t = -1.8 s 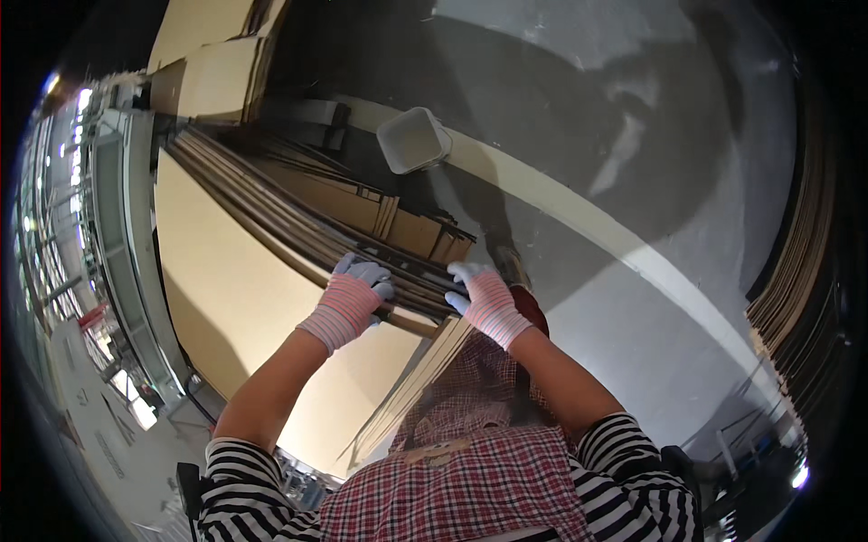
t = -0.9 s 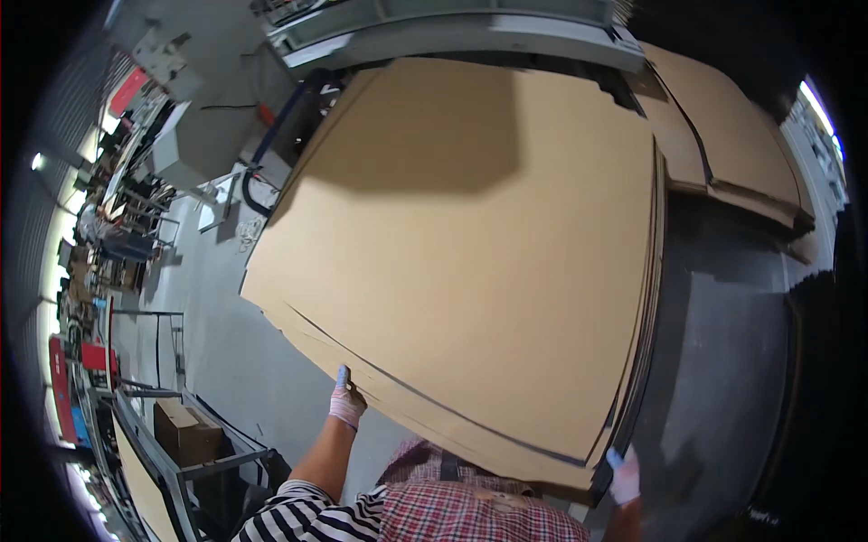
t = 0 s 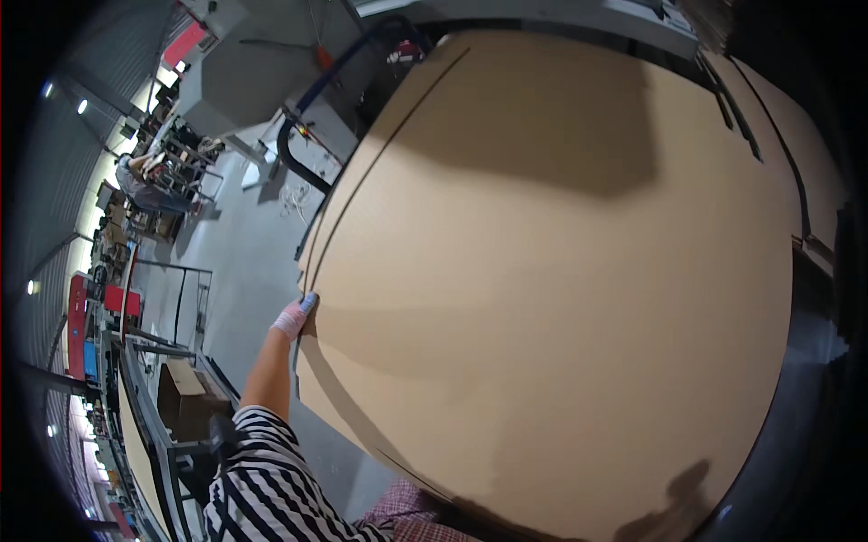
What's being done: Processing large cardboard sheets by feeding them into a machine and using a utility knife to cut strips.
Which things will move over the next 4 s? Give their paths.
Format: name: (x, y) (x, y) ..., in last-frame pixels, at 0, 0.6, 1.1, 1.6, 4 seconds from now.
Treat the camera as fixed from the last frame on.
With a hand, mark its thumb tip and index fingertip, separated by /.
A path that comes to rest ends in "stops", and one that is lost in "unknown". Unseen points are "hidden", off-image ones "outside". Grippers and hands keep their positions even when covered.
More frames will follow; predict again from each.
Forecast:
stack of large cardboard sheets: (542, 278) (561, 281) (569, 317) (609, 372) hidden
left hand: (317, 295)/(320, 299) (316, 304)/(320, 314) (308, 360)/(314, 367) (281, 383)/(291, 387) (648, 524)/(693, 493)
right hand: (707, 515)/(711, 508) (720, 496)/(716, 495) (734, 499)/(722, 499) (746, 503)/(732, 502) unknown

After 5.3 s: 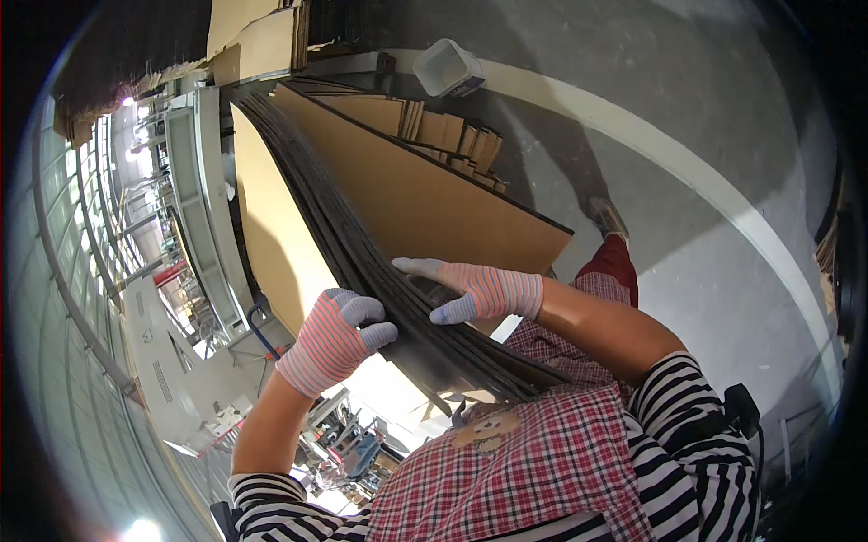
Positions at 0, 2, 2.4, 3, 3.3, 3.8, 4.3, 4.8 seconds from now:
stack of large cardboard sheets: (305, 251) (338, 270) (357, 316) (388, 293) (382, 315) (380, 306) (368, 315) (367, 302)
left hand: (379, 343)/(391, 331) (415, 369)/(405, 365) (433, 411)/(440, 393) (496, 417)/(503, 403) (466, 447)/(467, 424) (445, 417)/(459, 410) (395, 414)/(418, 402) (408, 402)/(409, 399)
right hand: (435, 323)/(400, 266) (455, 228)/(460, 176) (404, 189)/(412, 129) (493, 157)/(507, 105) (483, 165)/(494, 114) (463, 177)/(474, 127) (473, 167)/(484, 119) (477, 155)/(487, 111)

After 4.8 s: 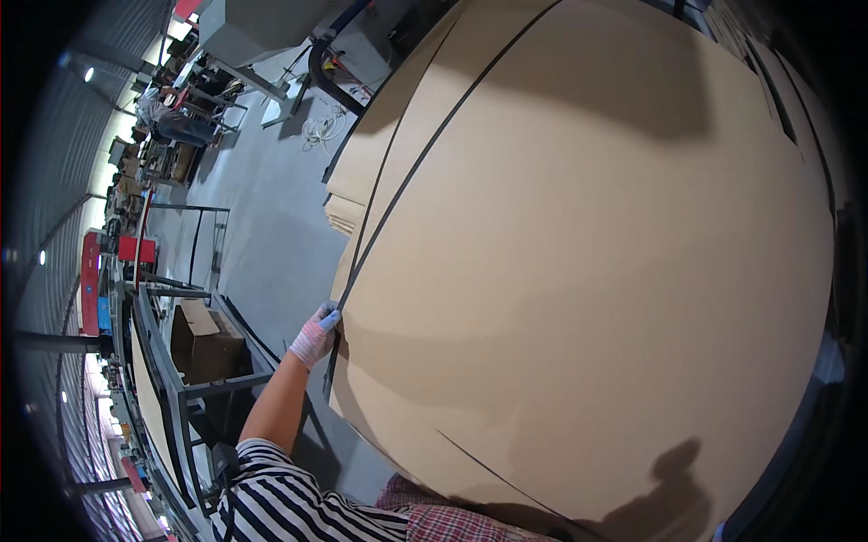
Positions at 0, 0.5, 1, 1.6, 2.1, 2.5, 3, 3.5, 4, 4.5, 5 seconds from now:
stack of large cardboard sheets: (583, 271) (593, 284) (642, 316) outside hidden (152, 84) (47, 289) (50, 264) (62, 269) (68, 294) (70, 313)
left hand: (340, 313)/(343, 306) (357, 300)/(350, 316) (346, 372)/(358, 367) (212, 537)/(217, 509) (127, 486)/(120, 472) unknown
right hand: (729, 502)/(739, 492) (731, 501)/(741, 491) (761, 493)/(770, 477) unknown

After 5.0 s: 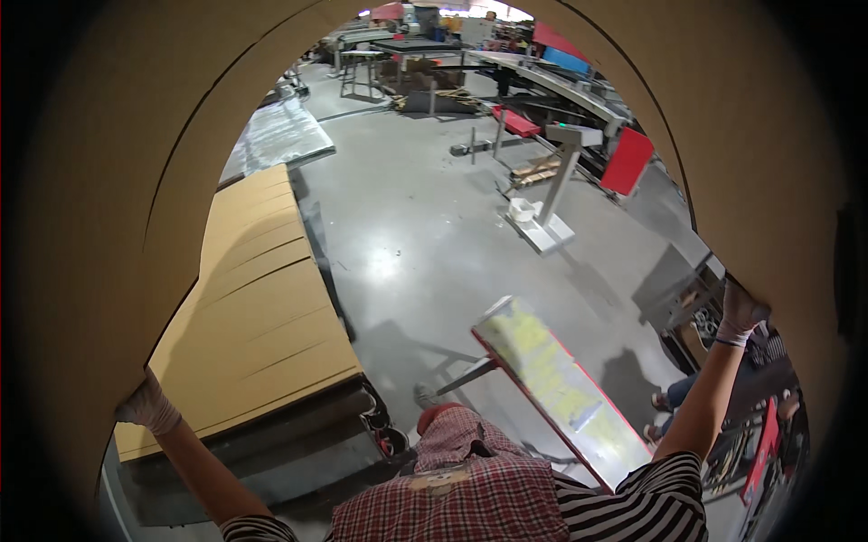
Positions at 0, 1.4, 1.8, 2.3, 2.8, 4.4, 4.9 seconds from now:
stack of large cardboard sheets: (122, 163) (412, 3) outside (376, 0) (351, 6) (215, 38) (213, 39)
left hand: (100, 398)/(100, 354) (286, 84)/(279, 82) (303, 62)/(288, 63) (302, 52)/(298, 50) (301, 50)/(291, 49) (274, 58)/(268, 58) (271, 61)/(272, 58)
right hand: (769, 314)/(773, 255) (535, 59)/(538, 47) (496, 40)/(497, 36) (449, 27)/(450, 22) (411, 26)/(414, 23) (254, 92)/(248, 92) (256, 89)/(252, 90)

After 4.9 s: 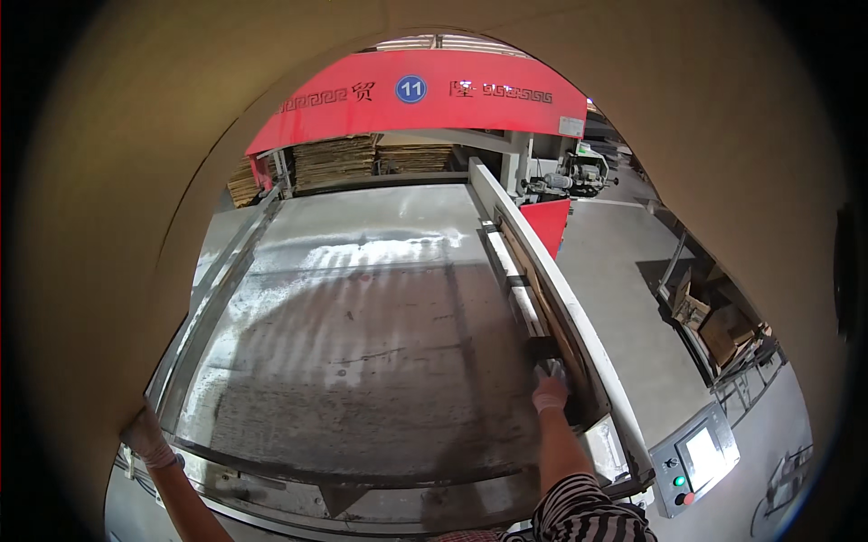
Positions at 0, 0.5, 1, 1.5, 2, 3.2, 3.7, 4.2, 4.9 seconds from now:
stack of large cardboard sheets: (434, 14) outside (175, 150) (263, 365) (331, 335) (323, 409) (328, 401) (346, 357) (423, 372)
long metal bar with black bands: (521, 295) (528, 317) (528, 317) (528, 317) (528, 317) (528, 317) (528, 317) (528, 317) (547, 348)
left hand: (131, 388)/(116, 382) (100, 398)/(94, 384) (73, 406)/(73, 385) (68, 364)/(76, 356) (159, 409)/(167, 408) (180, 402)/(183, 424) (187, 411)/(182, 420) (183, 427)/(176, 424) (452, 464)/(447, 448)
right hand: (539, 383)/(536, 365) (828, 320)/(832, 260) (782, 470)/(811, 359) (706, 413)/(674, 359) (589, 367)/(585, 352) (581, 397)/(583, 399) (590, 415)/(601, 412) (515, 399)/(538, 403) (558, 431)/(569, 416)

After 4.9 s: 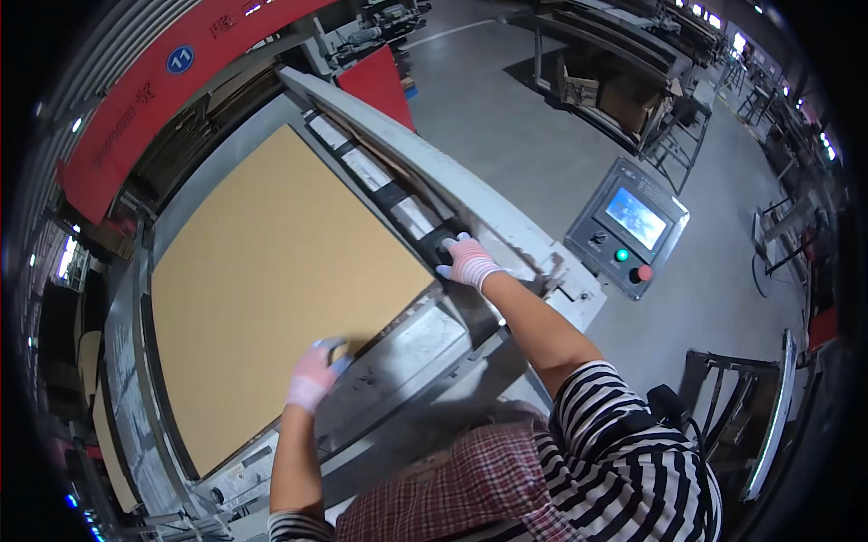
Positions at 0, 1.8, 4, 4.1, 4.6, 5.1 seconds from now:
stack of large cardboard sheets: (271, 291) (281, 260) (202, 370) (202, 369) (202, 353) (250, 307)
long metal bar with black bands: (389, 195) (217, 259) stops
left hand: (349, 356)/(341, 344) (414, 299)/(408, 298) (189, 440)/(186, 450) (185, 433)/(183, 447) (190, 450)/(197, 460) (324, 378)/(310, 355)
right hand: (443, 269)/(448, 248) (659, 265)/(652, 246) (393, 306)/(393, 294) (386, 307)/(387, 294) (407, 310)/(407, 294) (411, 338)/(406, 318)

